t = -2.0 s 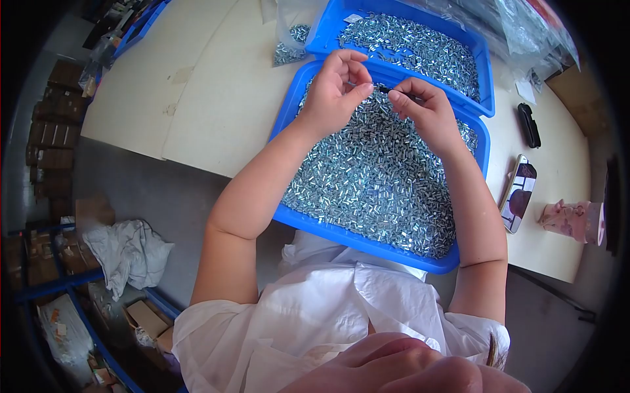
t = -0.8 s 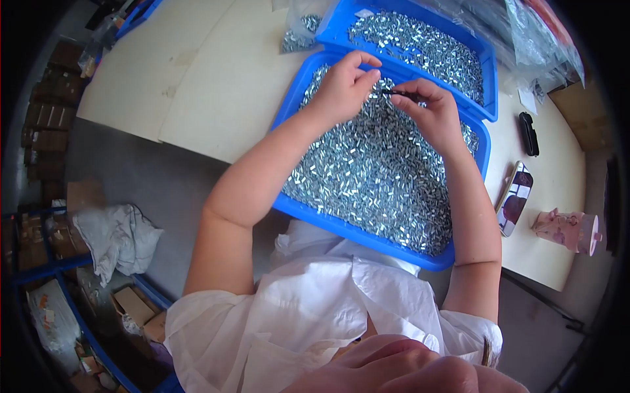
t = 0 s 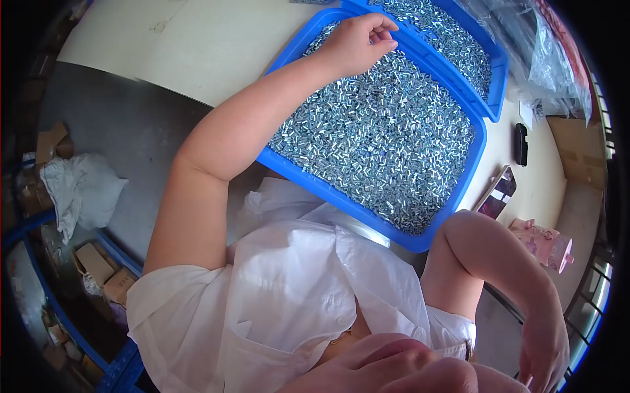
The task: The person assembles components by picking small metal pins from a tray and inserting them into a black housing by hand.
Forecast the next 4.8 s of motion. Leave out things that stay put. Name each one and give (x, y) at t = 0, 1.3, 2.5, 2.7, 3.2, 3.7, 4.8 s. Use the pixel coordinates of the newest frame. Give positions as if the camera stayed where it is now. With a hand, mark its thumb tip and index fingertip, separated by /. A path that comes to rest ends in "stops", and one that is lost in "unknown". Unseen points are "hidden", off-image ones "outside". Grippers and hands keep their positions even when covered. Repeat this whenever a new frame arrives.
thin black rod tool: hidden hidden hidden hidden hidden (544, 361) (460, 44)
left hand: (396, 46)/(395, 32) (384, 30)/(385, 23) (474, 63)/(471, 61) (479, 73)/(477, 68) (476, 77)/(475, 71) (476, 56)/(474, 50) (413, 34)/(421, 42)
right hand: (526, 388)/outside (513, 380)/(510, 389) (557, 331)/(546, 340) (564, 322)/(553, 333) (563, 324)/(553, 331) (561, 343)/(550, 347) (461, 48)/(456, 47)

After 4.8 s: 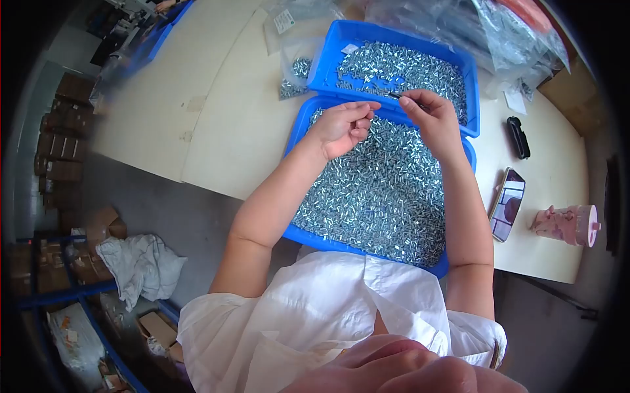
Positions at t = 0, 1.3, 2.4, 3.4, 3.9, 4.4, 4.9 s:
thin black rod tool: (402, 96) (390, 120) (389, 120) (394, 129) stops
left hand: (367, 105)/(377, 107) (373, 121)/(372, 116) (376, 124)/(373, 120) (380, 131)/(378, 126) (380, 123)/(376, 128) (380, 125)/(375, 124) (383, 124)/(380, 128)
right hand: (402, 101)/(401, 100) (396, 113)/(398, 122) (392, 122)/(395, 124) (390, 130)/(391, 128) stops

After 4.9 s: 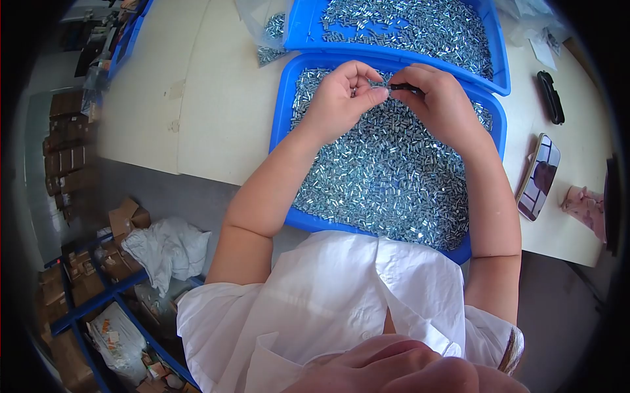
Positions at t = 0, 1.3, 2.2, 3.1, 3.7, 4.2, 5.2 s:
thin black rod tool: (405, 87) (417, 62) (400, 77) (398, 76) (397, 72) (399, 74) (408, 57)
small handful of silver metal pins: (376, 85) (378, 75) (370, 82) (370, 80) (374, 75) (373, 75) (350, 79)
left hand: (383, 84)/(381, 89) (377, 79)/(378, 79) (378, 91)/(374, 80) (378, 90)/(370, 80) (372, 80)/(368, 80) (372, 80)/(366, 81) (348, 67)/(362, 60)
right hand: (401, 94)/(398, 83) (423, 58)/(420, 51) (404, 67)/(415, 83) (405, 61)/(413, 91) (404, 61)/(408, 78) (404, 69)/(406, 71) (414, 61)/(414, 54)

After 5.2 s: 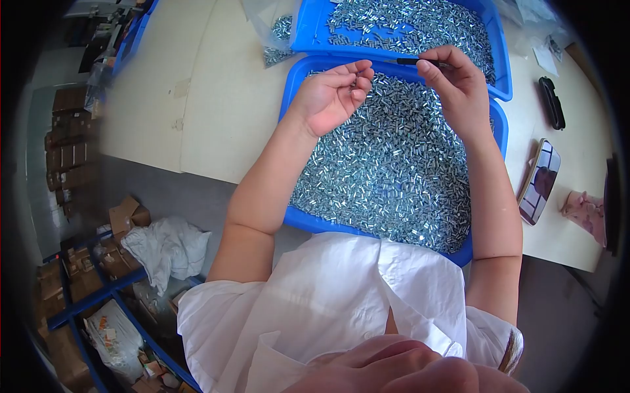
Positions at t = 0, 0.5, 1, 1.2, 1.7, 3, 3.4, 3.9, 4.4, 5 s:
thin black rod tool: (413, 62) (407, 67) (402, 71) (400, 72) (400, 75) (399, 76) (404, 79) (406, 81) (414, 84) (402, 75)
small handful of silver metal pins: (355, 82) (362, 77) (374, 72) (373, 74) (374, 75) (377, 76) (371, 77) (379, 78) stops
left hand: (354, 70)/(368, 64) (357, 66)/(375, 69) (362, 68)/(375, 72) (363, 68)/(376, 75) (365, 67)/(378, 78) (370, 71)/(378, 79) (375, 81)/(375, 76) (377, 83)/(376, 82) (378, 83)/(375, 88) (373, 79)/(378, 80)
right hand: (419, 65)/(420, 59) (412, 70)/(414, 64) (405, 75)/(408, 67) (403, 77)/(407, 68) (402, 80)/(408, 72) (403, 76)/(407, 74) (402, 84)/(404, 74) (404, 86)/(405, 77) (412, 86)/(416, 76) (406, 80)/(406, 71)

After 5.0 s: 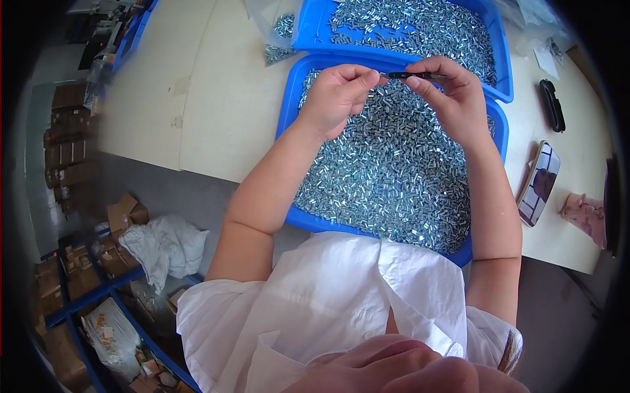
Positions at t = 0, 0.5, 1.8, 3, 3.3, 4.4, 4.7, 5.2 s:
small handful of silver metal pins: (380, 76) (378, 76) (373, 77) (373, 76) (375, 77) (371, 77) (366, 78) (358, 81)
left hand: (375, 78)/(380, 79) (380, 81)/(380, 75) (381, 85)/(379, 75) (382, 82)/(378, 85) (382, 80)/(376, 77) (372, 68)/(374, 76) (362, 70)/(371, 77) (352, 64)/(369, 64)
right hand: (409, 80)/(409, 71) (414, 65)/(410, 79) (407, 69)/(403, 84) (407, 75)/(407, 82) (406, 77)/(406, 84) (406, 76)/(408, 84) (406, 76)/(407, 81) (409, 75)/(409, 78)

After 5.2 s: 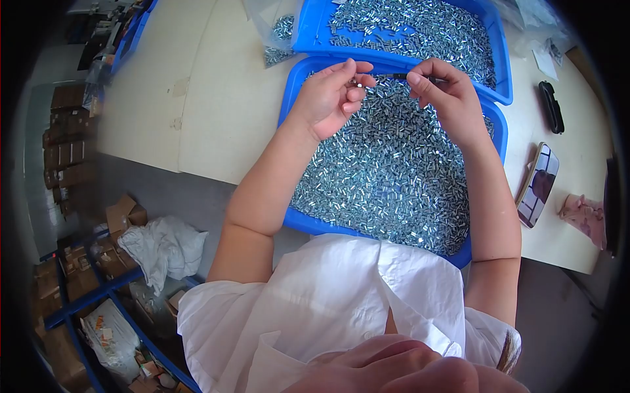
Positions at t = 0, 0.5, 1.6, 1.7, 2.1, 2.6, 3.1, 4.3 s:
thin black rod tool: (404, 77) (404, 76) (396, 89) (397, 89) (404, 89) (396, 91) (403, 92) (406, 92)
small handful of silver metal pins: (357, 84) (367, 82) (372, 90) (373, 90) (373, 90) (373, 91) (376, 92) hidden
left hand: (352, 67)/(369, 67) (364, 71)/(377, 71) (377, 95)/(367, 89) (377, 95)/(367, 89) (376, 95)/(368, 90) (376, 96)/(368, 90) (377, 96)/(369, 91) (383, 99)/(378, 94)
right hand: (409, 78)/(409, 80) (407, 77)/(408, 80) (399, 87)/(407, 99) (398, 88)/(406, 97) (397, 82)/(402, 94) (397, 90)/(405, 97) (394, 90)/(401, 93) (406, 95)/(405, 88)

